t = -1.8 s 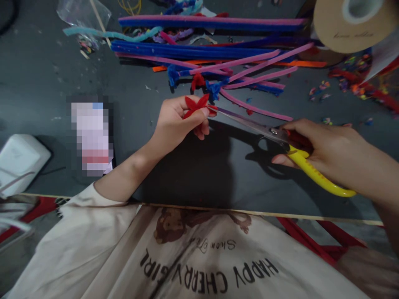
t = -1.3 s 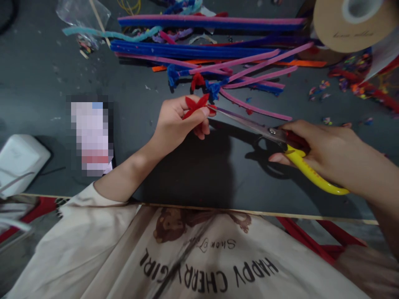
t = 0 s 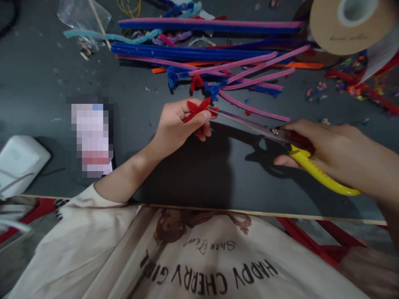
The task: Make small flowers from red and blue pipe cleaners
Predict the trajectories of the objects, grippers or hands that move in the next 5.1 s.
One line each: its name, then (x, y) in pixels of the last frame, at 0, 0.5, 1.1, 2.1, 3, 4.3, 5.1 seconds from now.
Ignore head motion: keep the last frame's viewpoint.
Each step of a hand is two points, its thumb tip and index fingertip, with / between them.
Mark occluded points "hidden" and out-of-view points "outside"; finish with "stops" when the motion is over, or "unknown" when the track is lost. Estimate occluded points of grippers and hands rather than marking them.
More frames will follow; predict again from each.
red pipe cleaner flower: (199, 110) (201, 108) (199, 107) (198, 108) (197, 103) (196, 97) (192, 97)
red and yellow handled scissors: (291, 141) (295, 135) (289, 139) (285, 137) (300, 134) (295, 131) (296, 139)
left hand: (209, 112)/(210, 119) (210, 110)/(210, 118) (200, 95)/(212, 110) (200, 97)/(211, 112) (202, 100)/(209, 109) (204, 98)/(213, 101) (201, 104)/(200, 103)
right hand: (274, 163)/(280, 140) (278, 159)/(285, 135) (276, 162)/(283, 130) (271, 160)/(283, 129) (281, 158)/(291, 135) (273, 156)/(282, 129) (278, 159)/(285, 142)

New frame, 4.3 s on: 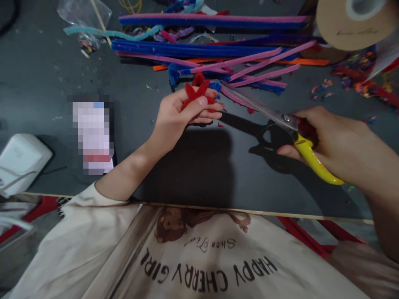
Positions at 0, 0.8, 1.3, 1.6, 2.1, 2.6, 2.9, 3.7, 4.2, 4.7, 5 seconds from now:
red pipe cleaner flower: (198, 95) (194, 95) (200, 102) (199, 102) (201, 105) (199, 96) (202, 101) (201, 98) (204, 97) (211, 106) (217, 114)
red and yellow handled scissors: (299, 130) (300, 138) (301, 139) (300, 139) (301, 138) (299, 133) (291, 134) (296, 134) (305, 120) (309, 119) (309, 119)
left hand: (205, 96)/(215, 98) (203, 102)/(201, 101) (211, 104)/(203, 104) (210, 107)/(202, 106) (211, 112)/(208, 109) (200, 87)/(211, 97) (204, 90)/(213, 104) (197, 85)/(212, 100) (202, 95)/(205, 96) (214, 108)/(207, 107) (217, 118)/(212, 115)
right hand: (275, 155)/(285, 127) (281, 157)/(288, 141) (280, 162)/(291, 140) (282, 163)/(289, 133) (285, 161)/(290, 135) (285, 158)/(295, 128) (277, 158)/(293, 124) (280, 158)/(295, 127) (308, 135)/(308, 110) (212, 108)/(216, 115) (219, 104)/(220, 113)

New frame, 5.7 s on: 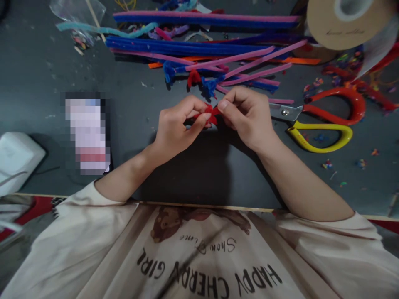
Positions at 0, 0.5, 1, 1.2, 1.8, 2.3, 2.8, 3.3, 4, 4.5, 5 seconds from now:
red pipe cleaner flower: (211, 115) (207, 111) (211, 111) (212, 116) (211, 109) (213, 108) (212, 109) (215, 107) (211, 108) (218, 107) (221, 108)
left hand: (209, 114)/(204, 117) (205, 108)/(199, 111) (210, 106)/(206, 113) (210, 103)/(205, 115) (204, 103)/(204, 109) (208, 116)/(201, 125) (205, 115)/(195, 128) (217, 125)/(207, 130) (204, 103)/(196, 118) (203, 107)/(198, 120) (209, 114)/(197, 129)
right hand: (215, 98)/(223, 114) (222, 98)/(221, 108) (215, 104)/(217, 112) (217, 104)/(219, 114) (211, 108)/(208, 110) (212, 107)/(208, 114) (207, 111)/(206, 115) (211, 110)/(207, 116) (212, 107)/(222, 95) (216, 106)/(217, 117) (213, 108)/(222, 117)

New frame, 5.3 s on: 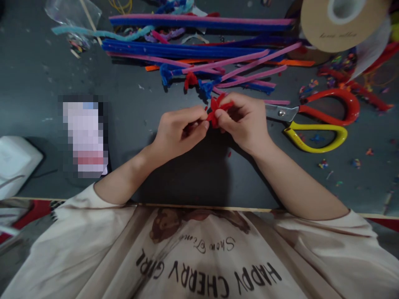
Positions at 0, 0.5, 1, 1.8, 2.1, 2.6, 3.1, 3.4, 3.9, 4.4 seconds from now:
red pipe cleaner flower: (216, 111) (210, 119) (210, 117) (211, 115) (210, 114) (209, 119) (208, 117) (209, 117) (210, 113) (210, 118)
left hand: (207, 123)/(200, 134) (205, 114)/(197, 126) (198, 118)/(190, 133) (210, 127)/(198, 138) (210, 127)/(198, 138) (200, 115)/(191, 131) (200, 116)/(189, 133) (205, 124)/(193, 138) (207, 120)/(197, 132) (203, 115)/(197, 127)
right hand: (211, 112)/(217, 119) (206, 124)/(211, 128) (207, 119)/(214, 123) (206, 122)/(212, 125) (210, 118)/(213, 120) (209, 122)/(209, 123) (211, 117)/(213, 122) (211, 120)/(214, 124) (211, 115)/(209, 116) (209, 120)/(205, 120)

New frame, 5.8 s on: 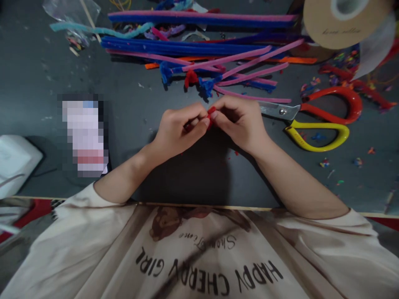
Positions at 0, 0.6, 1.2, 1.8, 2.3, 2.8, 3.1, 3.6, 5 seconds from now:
red pipe cleaner flower: (211, 115) (213, 117) (214, 104) (211, 111) (213, 114) (215, 102) (213, 106) (211, 111) (212, 103)
left hand: (207, 120)/(199, 131) (212, 119)/(206, 132) (214, 114)/(200, 122) (206, 111)/(199, 127) (209, 114)/(207, 128) (204, 103)/(208, 117) (209, 107)/(199, 119) (209, 109)/(199, 124) (200, 103)/(206, 114)
right hand: (210, 114)/(207, 121) (208, 113)/(206, 122) (216, 104)/(209, 100) (210, 108)/(205, 109) (213, 106)/(209, 114) (214, 106)/(210, 94) (212, 110)/(209, 100) (208, 112)/(205, 110) (223, 101)/(215, 95)

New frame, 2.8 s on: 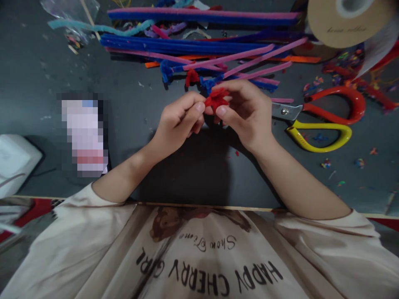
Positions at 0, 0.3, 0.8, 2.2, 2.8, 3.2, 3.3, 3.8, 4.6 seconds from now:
red pipe cleaner flower: (216, 101) (215, 105) (213, 111) (214, 103) (212, 111) (212, 110) (211, 110) (214, 114) (216, 106)
left hand: (206, 102)/(209, 116) (211, 107)/(200, 119) (211, 109)/(200, 124) (202, 103)/(207, 113) (208, 108)/(200, 122) (206, 111)/(201, 123) (205, 112)/(201, 123) (207, 116)/(205, 128) (211, 112)/(202, 123)
right hand: (215, 106)/(211, 93) (213, 110)/(210, 100) (210, 112)/(206, 109) (225, 101)/(216, 94) (210, 111)/(205, 109) (210, 110)/(206, 109) (211, 110)/(207, 108) (213, 108)/(208, 112) (216, 107)/(215, 102)

